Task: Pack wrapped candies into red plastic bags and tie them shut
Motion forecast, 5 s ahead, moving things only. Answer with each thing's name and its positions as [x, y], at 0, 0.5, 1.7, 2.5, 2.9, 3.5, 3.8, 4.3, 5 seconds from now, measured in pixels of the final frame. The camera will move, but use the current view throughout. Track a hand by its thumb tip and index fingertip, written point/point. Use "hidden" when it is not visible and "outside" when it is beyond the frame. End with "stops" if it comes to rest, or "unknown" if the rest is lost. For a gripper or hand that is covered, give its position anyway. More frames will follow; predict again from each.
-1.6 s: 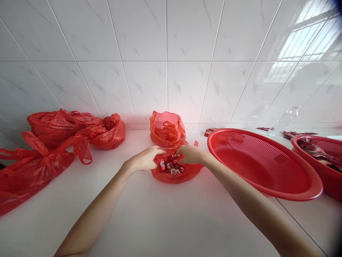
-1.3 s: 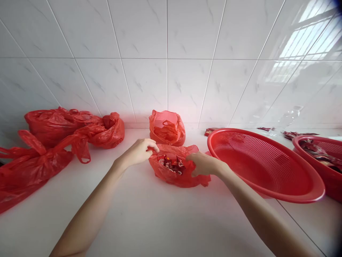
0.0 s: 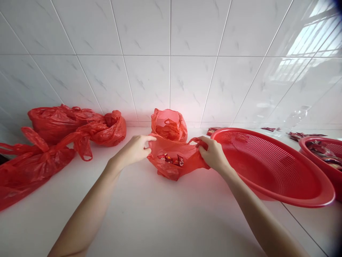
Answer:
red plastic bag: [175, 158] [174, 158] [173, 155] [169, 151] [170, 152] [172, 152] [170, 152] [170, 153] [172, 159]
left hand: [146, 151]/[157, 140] [142, 128]/[146, 124] [165, 130]/[162, 135] [164, 119]/[165, 117] [166, 120]/[166, 115] [158, 130]/[158, 120] [155, 139]/[159, 124] [152, 144]/[158, 132] [165, 130]/[167, 133]
right hand: [202, 147]/[194, 144] [202, 132]/[196, 127] [180, 147]/[178, 142] [181, 134]/[183, 118] [175, 142]/[171, 143] [183, 130]/[179, 140] [185, 129]/[180, 133] [183, 133]/[184, 135] [178, 133]/[182, 144]

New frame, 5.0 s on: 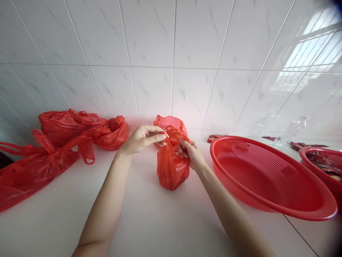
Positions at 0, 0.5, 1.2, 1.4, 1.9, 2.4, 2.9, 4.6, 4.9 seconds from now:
red plastic bag: [173, 164] [173, 169] [175, 168] [176, 169] [178, 168] [178, 166] [178, 166] [176, 169] [175, 171]
left hand: [168, 136]/[169, 139] [180, 136]/[172, 147] [176, 143]/[177, 142] [182, 151]/[183, 149] [183, 152]/[183, 140] [178, 146]/[183, 137] [169, 144]/[169, 141] [168, 161]/[170, 158] [171, 163]/[172, 160]
right hand: [179, 140]/[183, 151] [174, 153]/[181, 156] [178, 138]/[180, 148] [178, 138]/[182, 148] [180, 137]/[181, 145] [182, 134]/[183, 146] [186, 144]/[190, 152] [185, 152]/[188, 158] [182, 149]/[180, 155]

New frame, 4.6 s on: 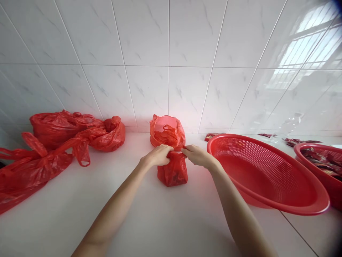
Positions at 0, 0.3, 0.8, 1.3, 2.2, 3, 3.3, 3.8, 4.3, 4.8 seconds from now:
red plastic bag: [173, 169] [172, 171] [172, 171] [173, 172] [174, 169] [172, 168] [173, 169] [171, 165] [168, 165] [128, 159]
left hand: [165, 161]/[166, 157] [168, 163]/[169, 160] [169, 163]/[171, 156] [174, 167]/[172, 162] [161, 157]/[158, 158] [169, 149]/[170, 142] [184, 154]/[179, 159] [175, 139]/[175, 139] [179, 147]/[180, 146] [128, 132]/[129, 132]
right hand: [181, 151]/[185, 157] [178, 149]/[176, 155] [181, 148]/[181, 154] [180, 148]/[180, 153] [186, 151]/[187, 157] [183, 145]/[182, 152] [180, 140]/[183, 147] [173, 155]/[180, 157] [170, 153]/[174, 152] [191, 137]/[189, 132]

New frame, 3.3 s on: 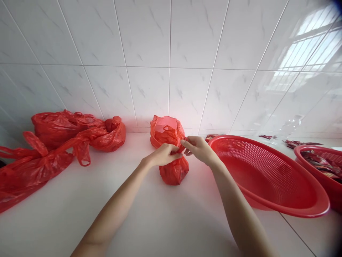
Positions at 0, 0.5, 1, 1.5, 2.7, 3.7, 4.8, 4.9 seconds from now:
red plastic bag: [174, 169] [172, 165] [170, 165] [132, 158] [35, 183] [26, 193] stops
left hand: [185, 154]/[180, 160] [176, 140]/[175, 140] [179, 148]/[180, 147] [129, 132]/[130, 132] [39, 165]/[35, 160] [111, 133]/[111, 127] [168, 121]/[168, 124] [165, 113]/[164, 118]
right hand: [181, 140]/[183, 148] [173, 156]/[180, 158] [171, 153]/[175, 152] [192, 138]/[190, 133] [198, 141]/[194, 136] [206, 145]/[202, 138] [190, 158]/[182, 150] [187, 159]/[180, 150]

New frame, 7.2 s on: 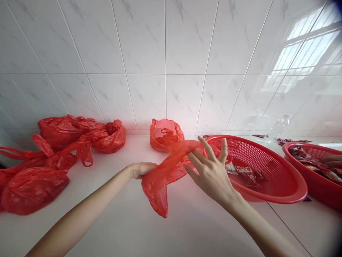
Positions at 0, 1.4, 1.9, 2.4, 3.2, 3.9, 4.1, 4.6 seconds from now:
red plastic bag: [167, 173] [168, 162] [169, 169] [169, 183] [172, 173] [172, 176] [171, 176] [167, 175]
left hand: [165, 175]/[162, 178] [160, 163]/[158, 167] [155, 162]/[154, 164] [153, 178]/[156, 180] [150, 155]/[156, 160] [155, 184]/[150, 182] [150, 185]/[148, 184] [155, 167]/[155, 173]
right hand: [190, 161]/[186, 158] [173, 178]/[171, 179] [183, 189]/[192, 201] [182, 187]/[183, 194] [193, 189]/[190, 182] [189, 188]/[196, 181] [191, 187]/[195, 183] [185, 169]/[187, 177]

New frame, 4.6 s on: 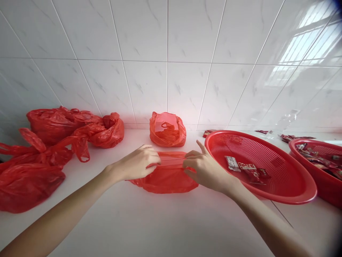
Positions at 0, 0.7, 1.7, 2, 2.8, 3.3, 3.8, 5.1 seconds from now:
red plastic bag: [169, 173] [171, 172] [173, 172] [172, 172] [187, 177] stops
handful of red and silver wrapped candies: [248, 171] [248, 171] [248, 171] [248, 171] [248, 171] [243, 164] [242, 164] [222, 159]
left hand: [156, 165]/[156, 171] [158, 169]/[162, 168] [157, 177]/[162, 165] [159, 179]/[162, 168] [175, 178]/[179, 170] [174, 176]/[179, 170] [172, 176]/[177, 171] [172, 178]/[177, 172]
right hand: [188, 167]/[190, 176] [184, 184]/[179, 165] [189, 180]/[192, 173] [190, 180]/[190, 177] unknown

